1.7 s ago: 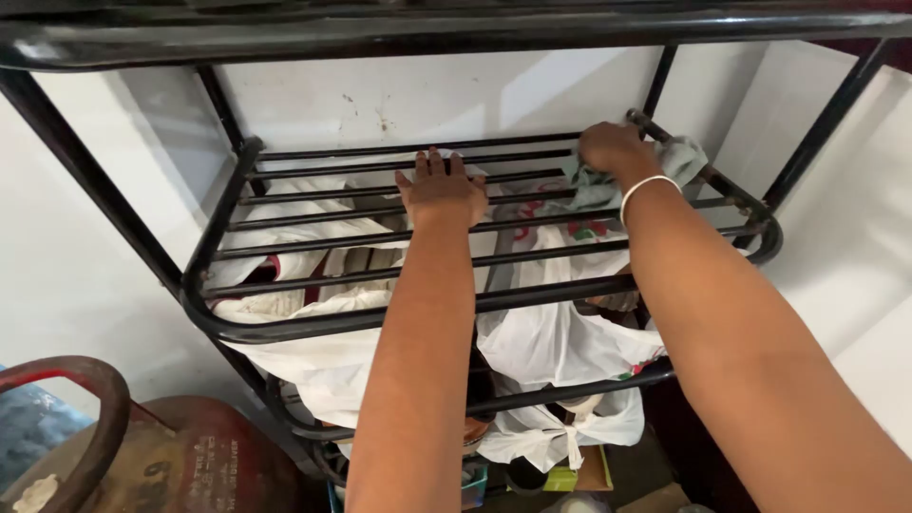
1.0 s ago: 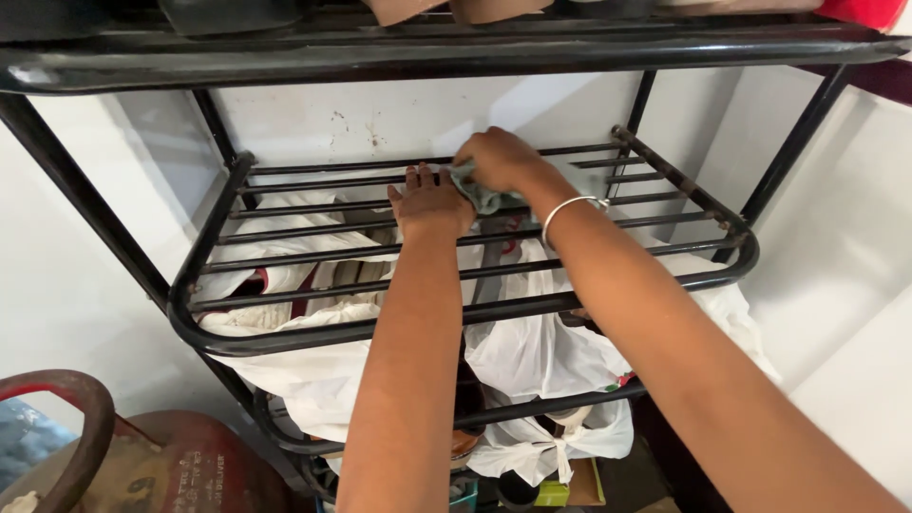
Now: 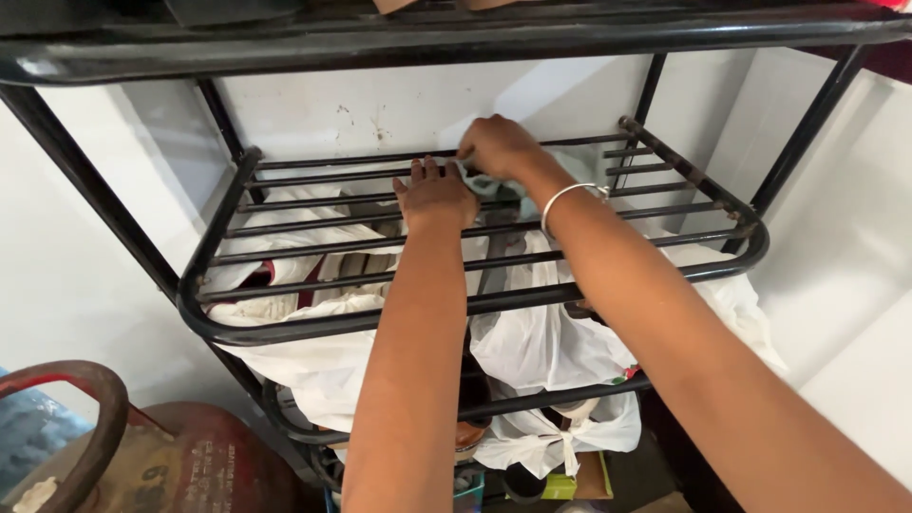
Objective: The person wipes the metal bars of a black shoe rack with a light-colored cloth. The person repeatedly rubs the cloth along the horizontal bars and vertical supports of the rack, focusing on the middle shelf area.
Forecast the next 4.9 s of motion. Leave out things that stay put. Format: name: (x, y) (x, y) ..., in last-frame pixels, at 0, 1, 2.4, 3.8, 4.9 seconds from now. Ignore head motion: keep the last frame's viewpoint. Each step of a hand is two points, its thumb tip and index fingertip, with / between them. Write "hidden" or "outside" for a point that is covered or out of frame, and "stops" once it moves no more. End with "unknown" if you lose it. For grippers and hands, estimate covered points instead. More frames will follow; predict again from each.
light blue-green cloth: (506, 185) (622, 170) (442, 177) (458, 177) (521, 178)
left hand: (461, 187)/(448, 158) (484, 189)/(451, 162) (322, 211)/(275, 184) (313, 213)/(271, 187) (443, 192)/(414, 169)
right hand: (478, 165)/(467, 156) (576, 144)/(594, 125) (337, 154)/(341, 151) (369, 163)/(374, 151) (436, 158)/(437, 155)

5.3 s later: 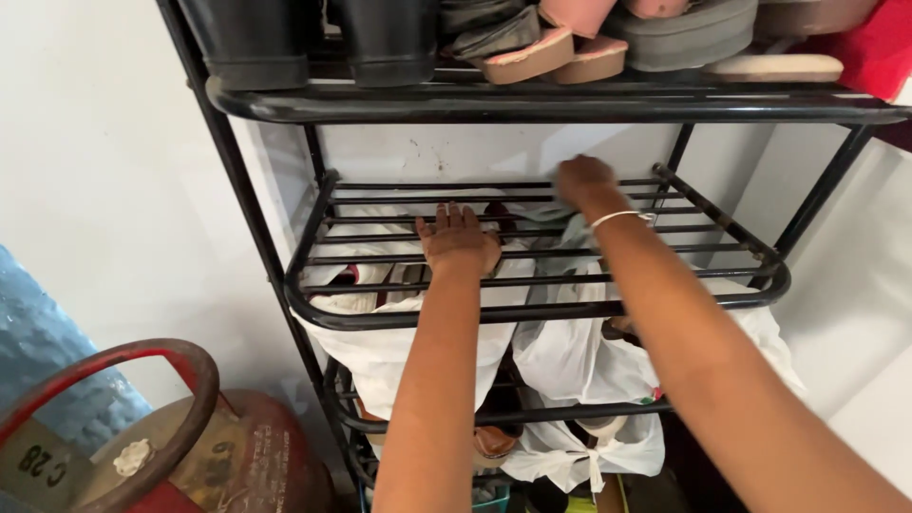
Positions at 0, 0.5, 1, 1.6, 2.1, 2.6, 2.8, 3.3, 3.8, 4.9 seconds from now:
light blue-green cloth: (573, 225) (597, 219) (655, 223) (638, 193) (596, 201) (619, 195) (572, 198) (595, 202) (582, 200) (481, 199)
left hand: (491, 231)/(465, 205) (586, 224)/(556, 196) (604, 218)/(555, 197) (603, 217)/(547, 193) (598, 219)/(527, 190) (591, 221)/(521, 190) (588, 223)/(523, 193) (591, 229)/(529, 194) (587, 224)/(522, 192) (429, 216)/(381, 199)
right hand: (568, 179)/(570, 181) (568, 201)/(561, 192) (669, 175)/(673, 175) (629, 187)/(630, 183) (592, 181)/(579, 177) (617, 181)/(624, 174) (579, 180)/(584, 178) (587, 171)/(606, 175) (600, 174)/(603, 170) (461, 193)/(453, 180)

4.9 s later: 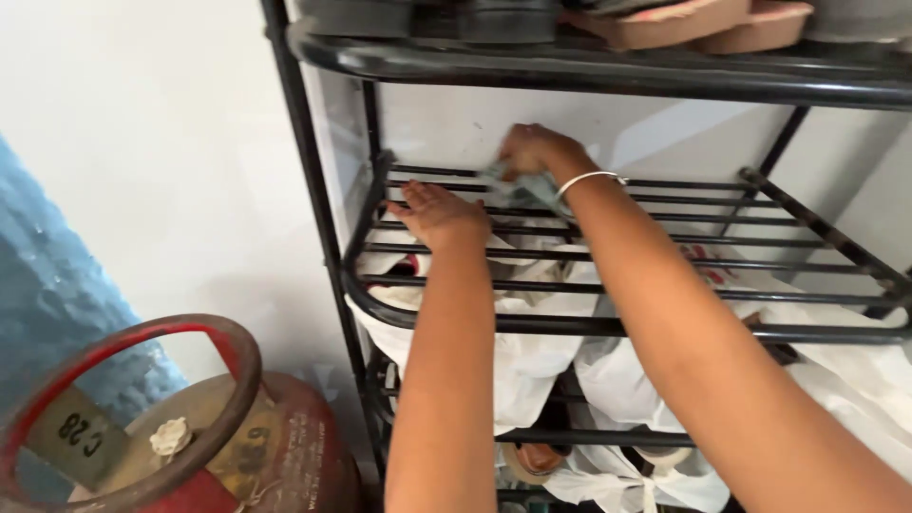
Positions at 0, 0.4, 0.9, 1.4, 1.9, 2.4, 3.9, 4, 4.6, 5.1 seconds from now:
light blue-green cloth: (527, 188) (460, 183) (530, 191) (490, 187) (525, 193) (505, 196) (596, 219) (594, 219) (670, 224) (629, 237)
left hand: (473, 202)/(423, 179) (461, 203)/(416, 175) (474, 200)/(431, 181) (468, 207)/(433, 177) (465, 207)/(432, 178) (474, 210)/(442, 180) (594, 225)/(563, 191) (601, 232)/(569, 192) (603, 223)/(569, 196) (609, 216)/(606, 187)
right hand: (507, 181)/(498, 165) (451, 175)/(437, 159) (526, 169)/(522, 165) (480, 171)/(468, 163) (522, 167)/(535, 157) (505, 174)/(506, 165) (587, 198)/(562, 181) (567, 197)/(545, 180) (670, 191)/(684, 179) (593, 194)/(599, 193)

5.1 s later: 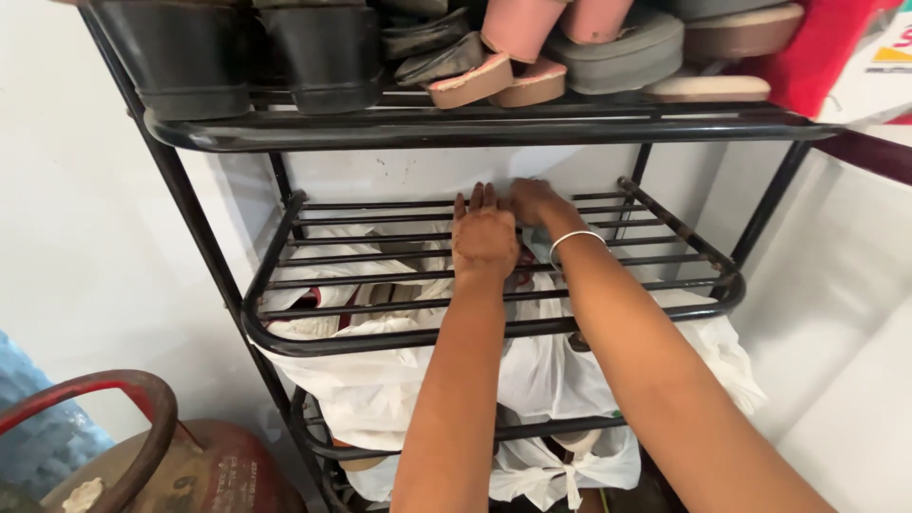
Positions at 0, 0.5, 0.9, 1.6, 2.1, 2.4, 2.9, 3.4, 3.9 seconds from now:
light blue-green cloth: (539, 242) (599, 233) (746, 231) (698, 197) (677, 217) (705, 190) (675, 220) (695, 208) (687, 219)
left hand: (505, 227)/(502, 202) (560, 242)/(554, 208) (689, 276)/(676, 243) (703, 305)/(666, 236) (684, 254)/(656, 227) (682, 245)/(650, 226) (691, 261)/(660, 251) (694, 278)/(661, 257) (666, 289)/(654, 248)
right hand: (501, 206)/(509, 205) (621, 198)/(640, 191) (806, 181)/(832, 202) (738, 133)/(758, 134) (709, 181)/(730, 189) (753, 115)/(765, 117) (716, 190)/(737, 205) (738, 144)/(762, 148) (726, 162)/(750, 167)

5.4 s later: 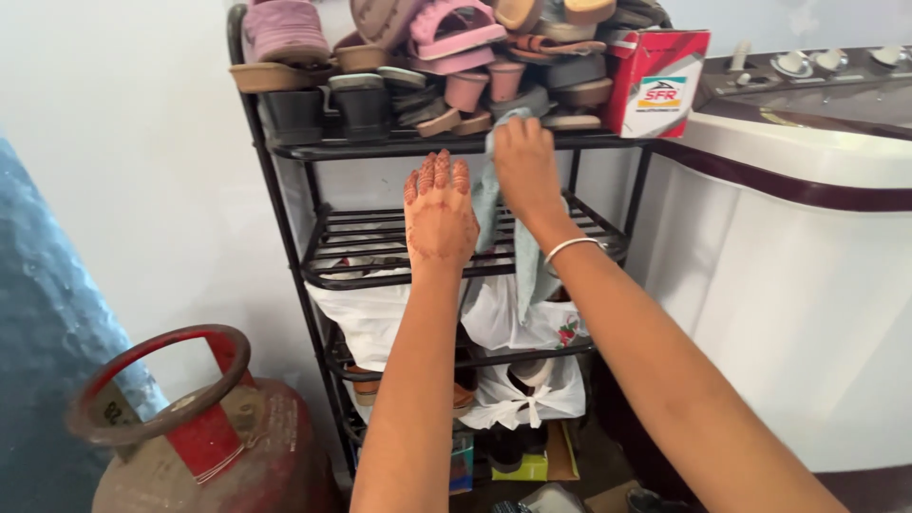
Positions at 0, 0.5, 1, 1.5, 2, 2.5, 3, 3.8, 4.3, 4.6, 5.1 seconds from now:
light blue-green cloth: (507, 214) (507, 255) (586, 243) (495, 255) (532, 254) (593, 240) (558, 245) (388, 267) (503, 255) (569, 238) (571, 235)
left hand: (460, 199)/(456, 161) (476, 191)/(473, 144) (566, 181)/(569, 140) (464, 177)/(455, 134) (507, 177)/(501, 136) (577, 171)/(579, 131) (536, 167)/(537, 131) (347, 169)/(344, 141) (482, 170)/(475, 136) (571, 158)/(566, 137) (572, 156)/(569, 137)
right hand: (494, 158)/(501, 135) (499, 164)/(495, 144) (571, 163)/(580, 136) (474, 173)/(457, 139) (522, 163)/(518, 134) (593, 166)/(595, 133) (558, 156)/(557, 126) (369, 164)/(363, 146) (498, 165)/(492, 136) (584, 159)/(585, 131) (591, 151)/(590, 127)

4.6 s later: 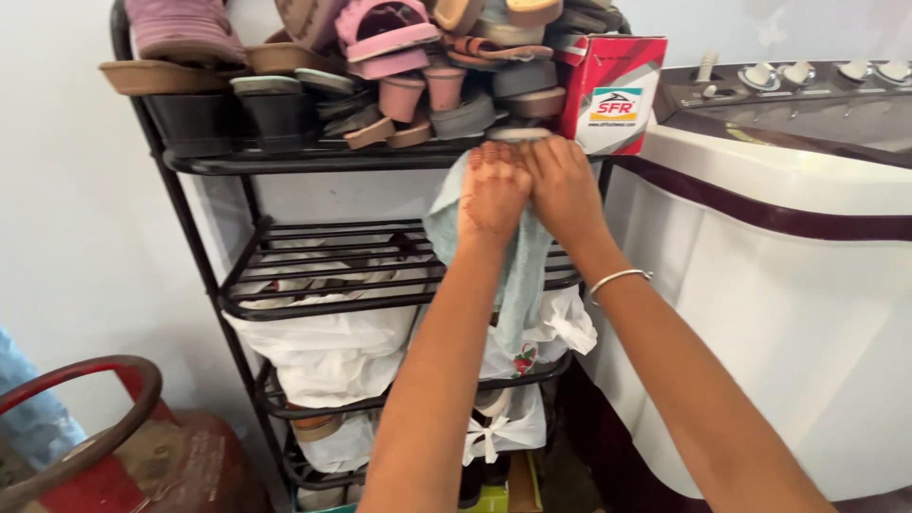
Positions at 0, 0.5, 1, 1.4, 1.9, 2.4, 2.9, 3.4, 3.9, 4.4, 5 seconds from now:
light blue-green cloth: (513, 256) (515, 254) (348, 281) (271, 282) (412, 270) (531, 253) (465, 271) (286, 282) (330, 278) (489, 261) (514, 262)
left hand: (513, 172)/(508, 149) (514, 170)/(512, 149) (311, 184)/(305, 150) (231, 188)/(221, 156) (395, 180)/(388, 146) (529, 183)/(532, 141) (438, 185)/(438, 158) (236, 185)/(234, 151) (291, 188)/(286, 164) (481, 171)/(478, 148) (503, 172)/(501, 154)
right hand: (525, 173)/(524, 144) (530, 166)/(528, 140) (322, 175)/(321, 163) (247, 182)/(246, 177) (404, 172)/(393, 143) (546, 170)/(543, 140) (458, 169)/(456, 148) (263, 178)/(262, 168) (319, 183)/(315, 167) (502, 173)/(498, 145) (529, 174)/(525, 154)

